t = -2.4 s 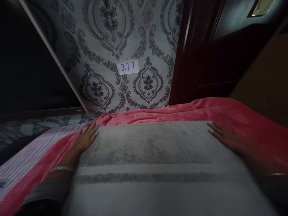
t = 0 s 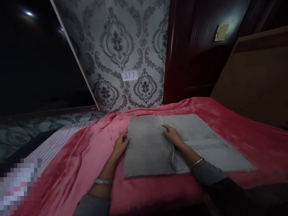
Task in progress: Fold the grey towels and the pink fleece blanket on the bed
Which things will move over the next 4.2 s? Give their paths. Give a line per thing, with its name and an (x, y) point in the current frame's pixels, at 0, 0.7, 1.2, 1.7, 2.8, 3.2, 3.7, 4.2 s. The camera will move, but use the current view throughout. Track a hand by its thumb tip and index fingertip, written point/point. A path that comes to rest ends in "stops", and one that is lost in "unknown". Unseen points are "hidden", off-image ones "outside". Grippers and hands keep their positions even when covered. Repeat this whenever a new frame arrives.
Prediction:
left hand: (130, 137)/(128, 131) (135, 140)/(130, 130) unknown
right hand: (165, 132)/(162, 125) (173, 151)/(170, 137) (170, 145)/(168, 133) (160, 135)/(158, 125) (151, 125)/(151, 119) (147, 125)/(147, 118) (148, 126)/(149, 120) (148, 125)/(150, 119)

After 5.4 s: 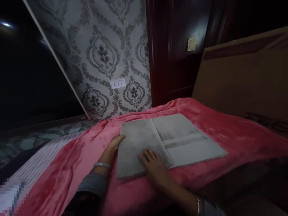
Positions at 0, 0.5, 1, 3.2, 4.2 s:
grey towel: (160, 144) (156, 148) (151, 153) (133, 153) (134, 151)
right hand: (148, 168)/(138, 155) (128, 168)/(120, 157) (128, 193)/(127, 171) (151, 142)/(150, 139) (150, 148)/(151, 136)

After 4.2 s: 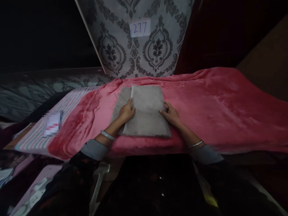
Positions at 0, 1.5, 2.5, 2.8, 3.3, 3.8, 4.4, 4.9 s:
grey towel: (143, 111) (141, 112) (141, 112) (141, 112) (144, 109) (145, 109) (144, 111) (144, 98)
left hand: (134, 109)/(131, 99) (149, 97)/(151, 92) (141, 94)/(141, 88) (143, 96)/(141, 90) (145, 88)/(140, 90) (144, 89)/(140, 90) (145, 88)/(141, 89) (140, 71)/(135, 71)
right hand: (159, 111)/(163, 102) (143, 135)/(138, 121) (145, 100)/(145, 91) (148, 100)/(150, 93) (154, 97)/(157, 88) (156, 96)/(160, 87) (155, 95)/(160, 88) (159, 94)/(154, 93)

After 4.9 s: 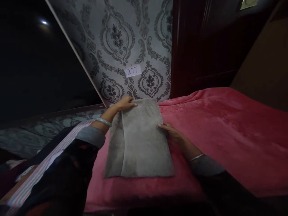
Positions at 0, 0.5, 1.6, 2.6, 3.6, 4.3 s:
grey towel: (140, 138) (144, 97) (167, 163) (168, 158) (165, 156) (167, 155)
left hand: (136, 106)/(133, 106) (129, 66)/(125, 64) (132, 153)/(128, 145) (143, 160)/(143, 156) (144, 162)/(143, 158) (145, 159)/(145, 156)
right hand: (158, 127)/(153, 123) (176, 111)/(177, 111) unknown

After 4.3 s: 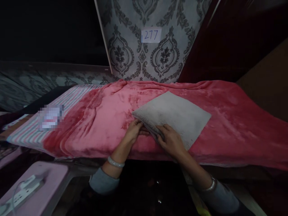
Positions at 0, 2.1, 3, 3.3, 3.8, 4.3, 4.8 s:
grey towel: (173, 118) (162, 114) stops
left hand: (147, 123)/(146, 122) (141, 132)/(139, 129) (136, 120)/(134, 118) (136, 120)/(134, 117) (134, 117)/(134, 110) (161, 128)/(160, 117) (155, 126)/(153, 115)

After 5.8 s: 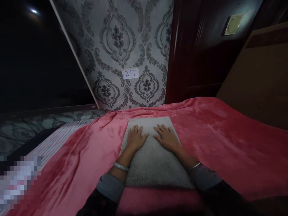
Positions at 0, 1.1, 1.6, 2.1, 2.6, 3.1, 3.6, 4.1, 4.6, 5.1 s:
grey towel: (153, 150) (153, 150) (151, 150) (153, 151) (151, 149) (151, 147) (151, 150) (154, 152) (154, 155) (154, 156)
left hand: (147, 134)/(141, 127) (140, 126)/(136, 122) (133, 126)/(131, 122) (129, 126)/(127, 128) (128, 125)/(127, 129) (128, 126)/(127, 128) (127, 128)/(126, 131) (127, 132)/(125, 134) (127, 146)/(123, 140) (127, 152)/(123, 143)
right hand: (154, 135)/(154, 127) (153, 126)/(154, 121) (163, 123)/(165, 119) (168, 122)/(170, 125) (173, 123)/(172, 129) (170, 125)/(170, 126) unknown

